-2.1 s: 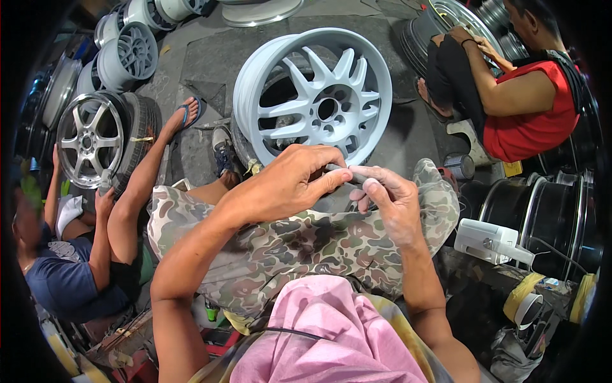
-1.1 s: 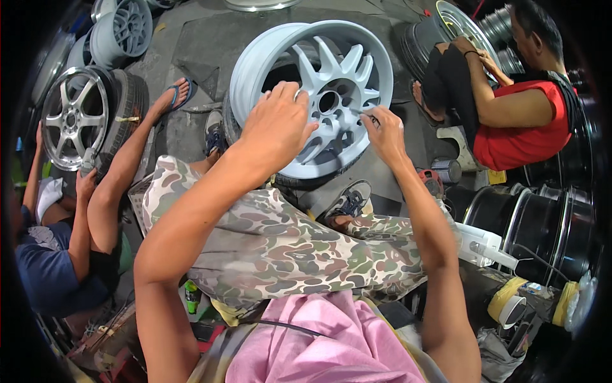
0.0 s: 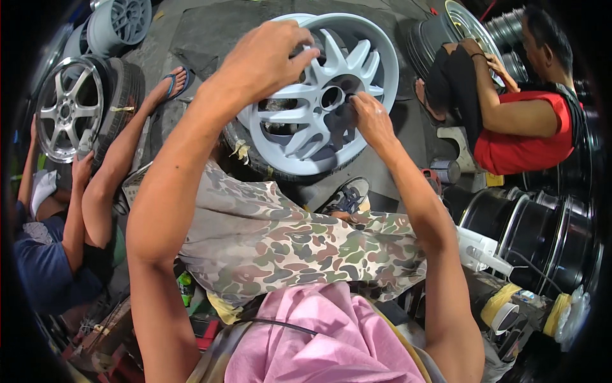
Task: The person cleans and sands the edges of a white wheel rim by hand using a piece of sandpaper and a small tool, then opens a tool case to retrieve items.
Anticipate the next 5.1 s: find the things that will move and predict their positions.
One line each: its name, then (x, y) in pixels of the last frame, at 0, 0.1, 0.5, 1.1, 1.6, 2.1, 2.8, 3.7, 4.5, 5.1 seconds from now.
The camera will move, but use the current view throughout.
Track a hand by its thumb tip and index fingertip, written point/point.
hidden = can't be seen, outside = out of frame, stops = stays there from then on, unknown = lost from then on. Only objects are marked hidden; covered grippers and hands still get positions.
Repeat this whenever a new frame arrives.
white wheel rim: (325, 94) (325, 95) (322, 95) (317, 98) (321, 99) (316, 100) (312, 101) (318, 101) (316, 99) (313, 98)
small gray sanding stick: (350, 98) (352, 97) (354, 97) (354, 104) (359, 102) (353, 103) (367, 106) (363, 110) (356, 95) (346, 106)
left hand: (312, 56)/(305, 45) (308, 41)/(299, 33) (296, 33)/(287, 31) (298, 43)/(291, 41) (299, 50)/(294, 47) (298, 59)/(290, 59) (288, 70)/(276, 70) (293, 76)/(282, 74) (300, 89)/(289, 83) (294, 89)/(284, 85)
right hand: (356, 110)/(355, 105) (357, 108)/(355, 104) (359, 105)/(363, 103) (359, 105)/(368, 108) (361, 106)/(368, 106) (357, 106)/(366, 107) (373, 109)/(379, 109) (369, 113)/(377, 113) (360, 96)/(366, 98) (360, 108)/(362, 114)

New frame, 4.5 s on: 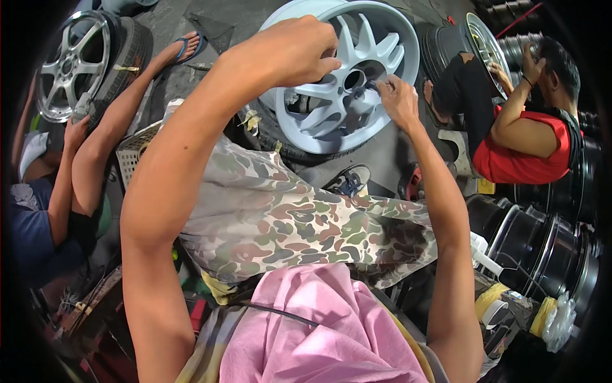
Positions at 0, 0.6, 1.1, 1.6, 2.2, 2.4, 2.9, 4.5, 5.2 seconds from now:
small gray sanding stick: (375, 84) (364, 92) (379, 116) (359, 132) (365, 106) (353, 103) (357, 98) (354, 100) (350, 99)
left hand: (337, 64)/(324, 57) (329, 63)/(317, 58) (287, 100)/(264, 98) (331, 43)/(309, 40) (363, 0)/(353, 5) stops
right hand: (379, 85)/(384, 89) (377, 97)/(378, 103) (387, 115)/(383, 116) (365, 124)/(353, 126) (372, 114)/(369, 115) (362, 109)/(361, 105) (360, 105)/(360, 103) (362, 109)/(360, 100) (360, 102)/(359, 103)

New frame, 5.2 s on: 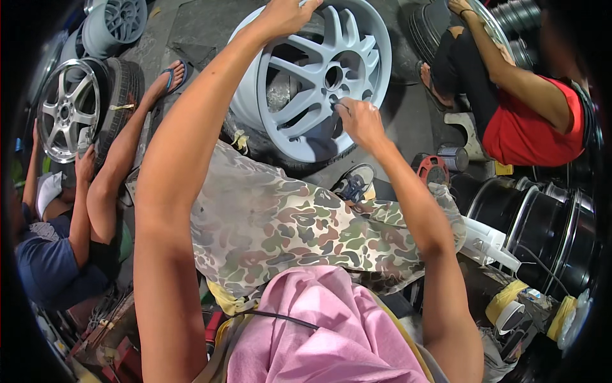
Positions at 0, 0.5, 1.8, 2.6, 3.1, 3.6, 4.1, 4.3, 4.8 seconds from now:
white wheel rim: (321, 79) (321, 79) (319, 78) (320, 79) (316, 77) (321, 76) (318, 70) (297, 60) (285, 54)
small gray sanding stick: (336, 101) (344, 91) (345, 85) (349, 101) (350, 80) (403, 143) (408, 147) (408, 148) (400, 151)
left hand: outside/(313, 3) outside/(311, 2) outside/(307, 3) outside/(313, 2) (312, 0)/outside (322, 31)/(329, 19) (257, 13)/(255, 4) (227, 10)/(221, 21) (202, 13)/(199, 24)
right hand: (345, 103)/(346, 103) (352, 94)/(351, 89) (353, 95)/(354, 95) (352, 103)/(353, 103) (354, 83)/(358, 82) (408, 139)/(408, 137) (411, 156)/(408, 146) (413, 154)/(414, 146) (398, 154)/(404, 152)

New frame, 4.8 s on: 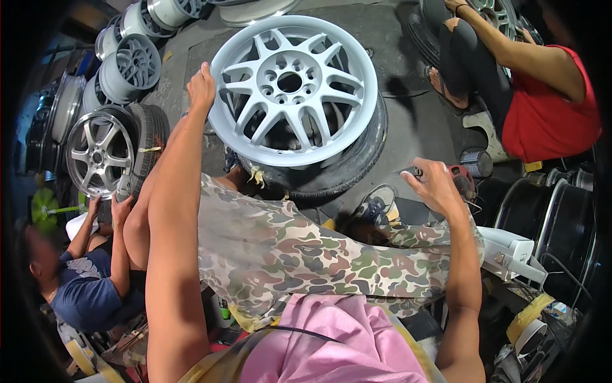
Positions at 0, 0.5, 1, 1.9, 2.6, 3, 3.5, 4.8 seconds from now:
white wheel rim: (291, 88) (297, 90) (305, 91) (305, 94) (319, 98) (334, 97) (334, 97) (335, 105)
small gray sanding stick: (409, 171) (406, 171) (397, 166) (428, 147) (432, 131) (471, 148) hidden (402, 222)
gray piece of sandpaper: hidden hidden hidden (456, 159) (457, 135) (495, 152) hidden hidden
left hand: (206, 62)/(207, 71) (258, 76)/(250, 70) (297, 175)/(304, 163) (315, 170)/(329, 155) (331, 187)/(339, 163) (299, 187)/(308, 160) (312, 197)/(314, 174) (349, 182)/(332, 172)
right hand: (407, 175)/(414, 172) (403, 175)/(409, 171) (396, 171)/(402, 164) (439, 154)/(443, 146) (444, 142)/(447, 131) (477, 155)/(476, 147) (422, 210)/(426, 207) (398, 227)/(406, 224)

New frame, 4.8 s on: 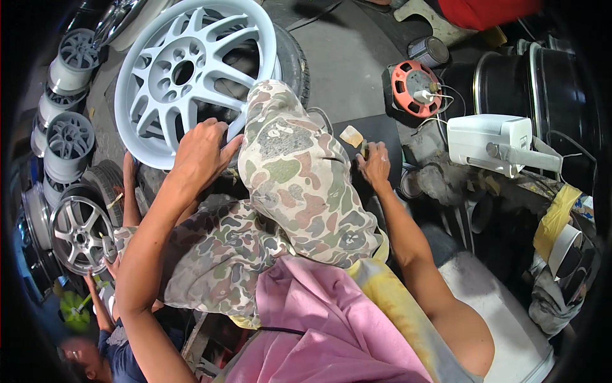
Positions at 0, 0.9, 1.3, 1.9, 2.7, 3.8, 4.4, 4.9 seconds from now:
white wheel rim: (194, 79) (184, 80) (159, 98) (175, 88) (177, 87) (165, 98) (165, 96) (168, 93)
gray piece of sandpaper: hidden (363, 74) (262, 47) (205, 140) (192, 152) (167, 165) (233, 120) (241, 101)
left hand: (239, 141)/(219, 141) (238, 134)/(226, 137) (138, 100)/(140, 93) (155, 107)/(138, 94) (158, 105)/(138, 94) (116, 127)/(119, 122) (186, 163)/(179, 159) (196, 163)/(189, 155)
right hand: (361, 156)/(369, 150) (356, 77)/(359, 71) (256, 67)/(257, 55) (210, 137)/(211, 135) (197, 152)/(193, 153) (183, 167)/(170, 165) (242, 115)/(233, 114) (246, 98)/(239, 99)

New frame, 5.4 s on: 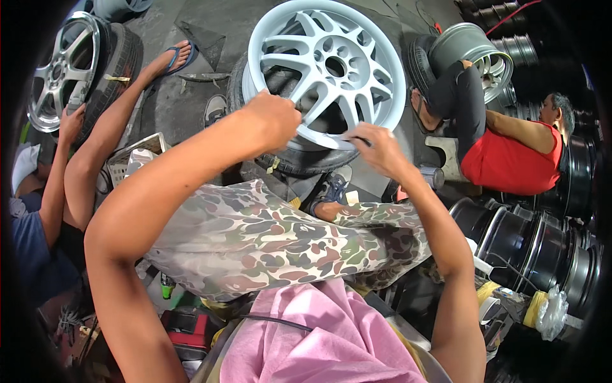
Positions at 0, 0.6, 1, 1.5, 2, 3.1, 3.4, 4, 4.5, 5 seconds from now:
gray piece of sandpaper: (348, 138) (338, 144) (381, 123) (367, 129) (394, 123) (273, 16) (269, 19) (302, 132) (414, 111) (388, 129)
left hand: (288, 138)/(278, 127) (264, 131)/(272, 112) (299, 139)/(294, 133) (308, 144)/(295, 124) (302, 160)/(308, 128) (257, 143)/(255, 94) (253, 143)/(254, 99) (295, 205)/(279, 185) (293, 91)/(285, 78) (299, 45)/(282, 32)
right hand: (357, 141)/(349, 135) (351, 151)/(341, 140) (381, 129)/(377, 125) (375, 135)/(369, 130) (393, 136)/(384, 126) (293, 21)/(278, 11) (290, 23)/(278, 14) (321, 148)/(304, 135) (421, 107)/(415, 99) (390, 125)/(385, 131)

